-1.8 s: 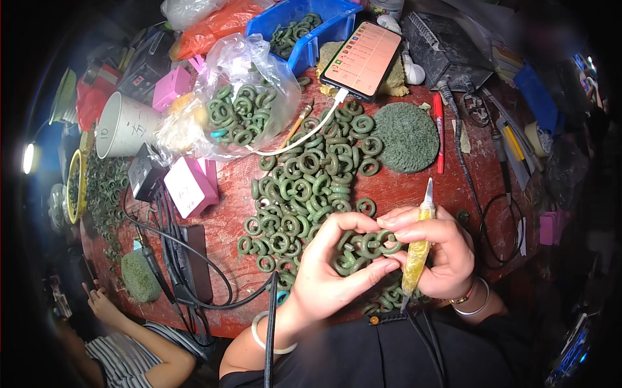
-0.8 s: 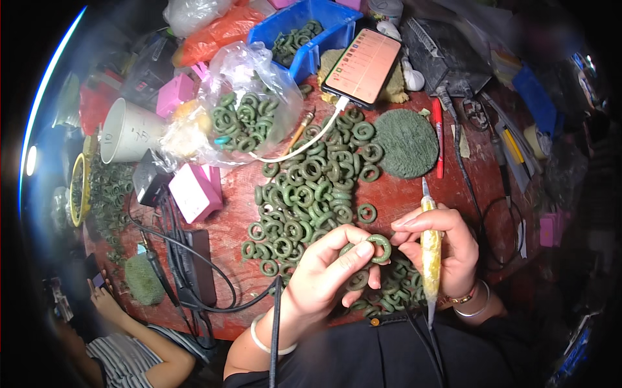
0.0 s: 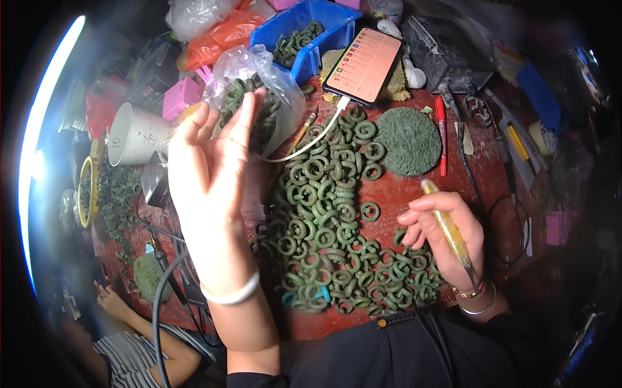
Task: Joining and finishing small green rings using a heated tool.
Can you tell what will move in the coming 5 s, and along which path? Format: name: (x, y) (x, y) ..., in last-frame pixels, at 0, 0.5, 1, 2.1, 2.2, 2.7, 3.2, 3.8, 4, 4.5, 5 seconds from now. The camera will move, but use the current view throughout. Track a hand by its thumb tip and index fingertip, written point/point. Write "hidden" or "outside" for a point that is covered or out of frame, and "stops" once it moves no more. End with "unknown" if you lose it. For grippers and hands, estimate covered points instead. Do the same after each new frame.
yellow-wrapped craft knife: (450, 233) (400, 226) (440, 241) (416, 233) (421, 229) (436, 234) (434, 218) (421, 225) (434, 227) (444, 232) (430, 231)
bunch of linked green rings: hidden hidden (388, 234) (380, 235) (379, 234) (392, 245) (373, 239) (363, 236) (359, 245) (375, 238) (364, 236)
left hand: (202, 105)/(228, 96) (355, 222)/(357, 212) (382, 250)/(388, 211) (381, 251)/(376, 219) (379, 252)/(374, 217) (395, 265)/(397, 230) (387, 250)/(384, 216) (344, 213)/(384, 211) (349, 217)/(378, 213) (376, 236)/(384, 217) (363, 234)/(381, 211)
right hand: (416, 222)/(414, 210) (393, 230)/(385, 220) (399, 244)/(413, 238) (406, 239)/(404, 226) (407, 234)/(408, 222) (397, 248)/(411, 222) (414, 221)/(423, 202) (411, 233)/(411, 219) (401, 239)/(419, 214) (404, 241)/(420, 217) (413, 238)/(417, 224)

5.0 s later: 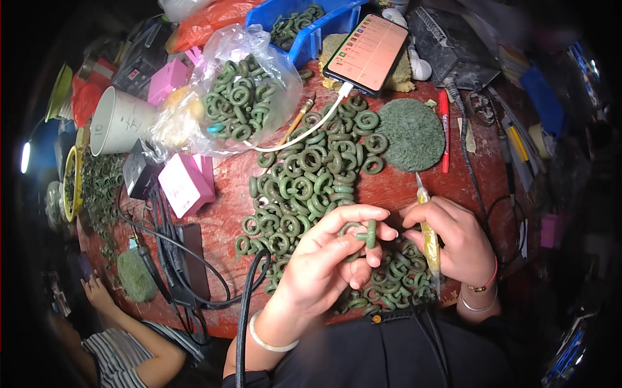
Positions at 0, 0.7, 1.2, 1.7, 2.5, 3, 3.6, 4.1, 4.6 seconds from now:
yellow-wrapped craft knife: (429, 231) (445, 236) (453, 232) (415, 232) (454, 235) (425, 237) (447, 230) (428, 235) (433, 223)
bunch of linked green rings: (360, 236) (370, 240) (375, 240) (358, 245) (375, 245) (369, 236) (372, 252) (357, 244) (348, 252)
left hand: (358, 235)/(378, 209) (392, 265)/(394, 221) (382, 251)/(387, 214) (335, 224)/(392, 222) (389, 256)/(390, 225) (368, 238)/(376, 219) (389, 254)/(390, 236) (361, 238)/(374, 213) (367, 249)/(367, 236)
right hand: (409, 237)/(415, 223) (403, 250)/(426, 226) (417, 235)/(427, 209) (398, 244)/(402, 225) (412, 229)/(422, 212) (408, 245)/(415, 230) (416, 232)/(420, 219) (406, 248)/(416, 227) (425, 217)/(428, 209)

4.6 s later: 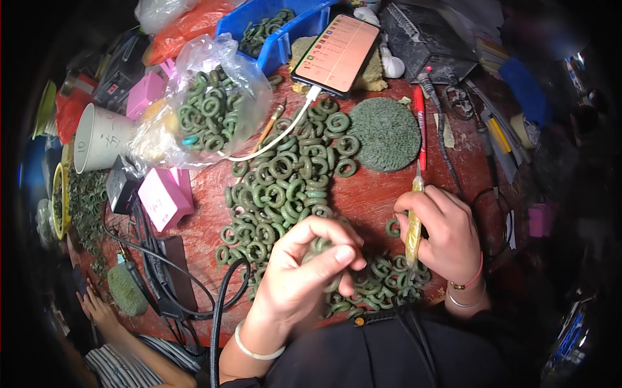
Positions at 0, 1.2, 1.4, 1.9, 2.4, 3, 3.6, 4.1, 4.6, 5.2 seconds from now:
yellow-wrapped craft knife: (414, 223) (434, 230) (430, 232) (406, 230) (439, 232) (387, 258) (383, 246) (423, 237) (421, 243) (416, 239)
bunch of linked green rings: (326, 257) (347, 248) (352, 252) (346, 248) (333, 255) (337, 245) (331, 241) (329, 252) (345, 256) (337, 250)
left hand: (345, 253)/(344, 241) (362, 261)/(368, 216) (376, 264)/(374, 226) (364, 251)/(369, 220) (359, 266)/(353, 238) (350, 259)/(349, 215) (322, 243)/(334, 214) (359, 256)/(350, 224) (370, 270)/(368, 232) (351, 266)/(350, 220)
right hand: (406, 218)/(408, 209) (392, 237)/(404, 206) (388, 242)/(399, 212) (392, 236)/(398, 217) (397, 229)/(410, 219) (362, 279)/(368, 242) (371, 253)/(368, 233) (384, 233)/(393, 222) (379, 247)/(388, 231) (389, 226)/(393, 218)

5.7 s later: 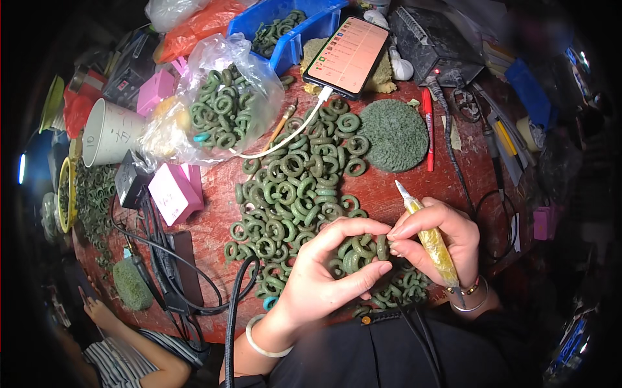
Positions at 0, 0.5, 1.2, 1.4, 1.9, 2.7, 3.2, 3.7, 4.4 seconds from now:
yellow-wrapped craft knife: (431, 242) (438, 227) (387, 250) (389, 249) (386, 249) (385, 252) (420, 242) (393, 281) (416, 241)
bunch of linked green rings: (360, 252) (359, 252) (342, 254) (263, 188) (248, 137) hidden hidden hidden hidden
bunch of linked green rings: hidden hidden hidden hidden hidden hidden (377, 236) (354, 227) (341, 231)
left hand: (384, 268)/(382, 227) (373, 264)/(377, 225) (335, 258)/(356, 222) (248, 165)/(266, 131) (233, 119)/(239, 97) (254, 80)/(238, 60) (378, 256)/(377, 213) (355, 242)/(352, 206) (355, 245)/(350, 203)
right hand: (389, 243)/(399, 232) (404, 219)/(403, 208) (380, 244)/(374, 231) (379, 246)/(375, 232) (376, 251)/(372, 239) (380, 247)/(370, 237) (387, 233)/(394, 219) (364, 291)/(367, 261) (393, 231)/(393, 220)

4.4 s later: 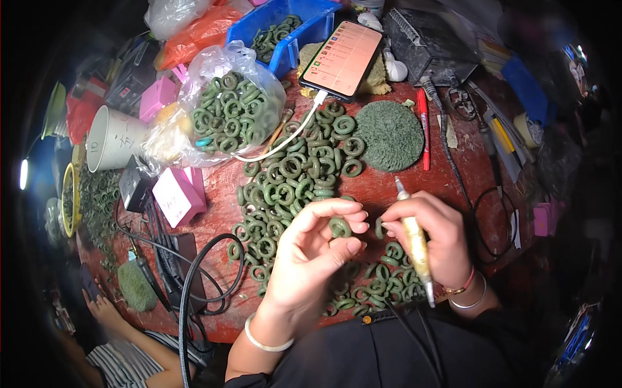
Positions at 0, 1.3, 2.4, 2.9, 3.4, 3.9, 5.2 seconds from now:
yellow-wrapped craft knife: (414, 239) (432, 235) (447, 256) (426, 258) (420, 262) (411, 246) (416, 246)
bunch of linked green rings: (339, 229) (361, 235) (350, 248) (348, 250) (365, 239) (334, 247) (365, 248)
left hand: (353, 242)/(348, 202) (368, 251)/(364, 213) (345, 249)/(356, 234) (342, 249)/(363, 226) (364, 236)/(377, 220) (360, 253)/(349, 234) (377, 250)/(373, 237)
right hand: (391, 229)/(390, 218) (391, 243)/(398, 218) (401, 274)/(419, 253) (391, 256)/(401, 251) (394, 263)/(392, 254) (396, 252)/(402, 233) (386, 253)/(396, 224)

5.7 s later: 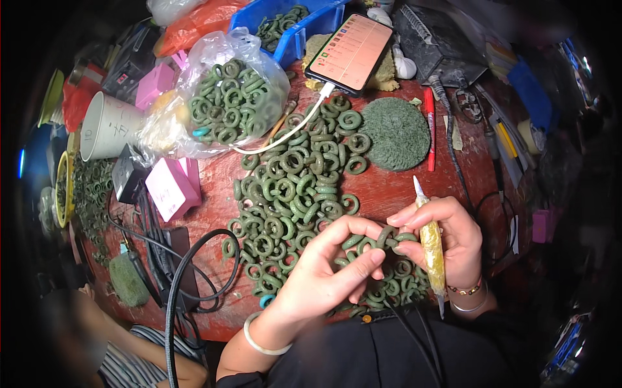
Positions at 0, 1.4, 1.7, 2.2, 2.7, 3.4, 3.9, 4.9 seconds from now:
yellow-wrapped craft knife: (431, 246) (460, 268) (428, 256) (444, 219) (493, 170) (475, 203) (475, 214) (468, 226)
soldering iron: (491, 141) (491, 141) (491, 141) (491, 141) (488, 132) (443, 156) (440, 175) (430, 208)
bunch of linked green rings: (371, 246) (354, 228) (355, 230) (358, 227) (338, 229) (340, 226) (340, 227) (345, 226)
left hand: (378, 250)/(379, 237) (363, 239)/(369, 216) (353, 223)/(366, 214) (368, 235)/(364, 219) (334, 233)/(340, 208) (351, 233)/(344, 205) (362, 238)/(349, 209) (366, 237)/(353, 208)
right hand: (395, 251)/(408, 224) (430, 298)/(445, 242) (402, 271)/(409, 231) (411, 207)/(411, 195) (485, 155)/(498, 147) (450, 176)/(460, 161) (438, 191)/(458, 176) (426, 229)/(444, 199)

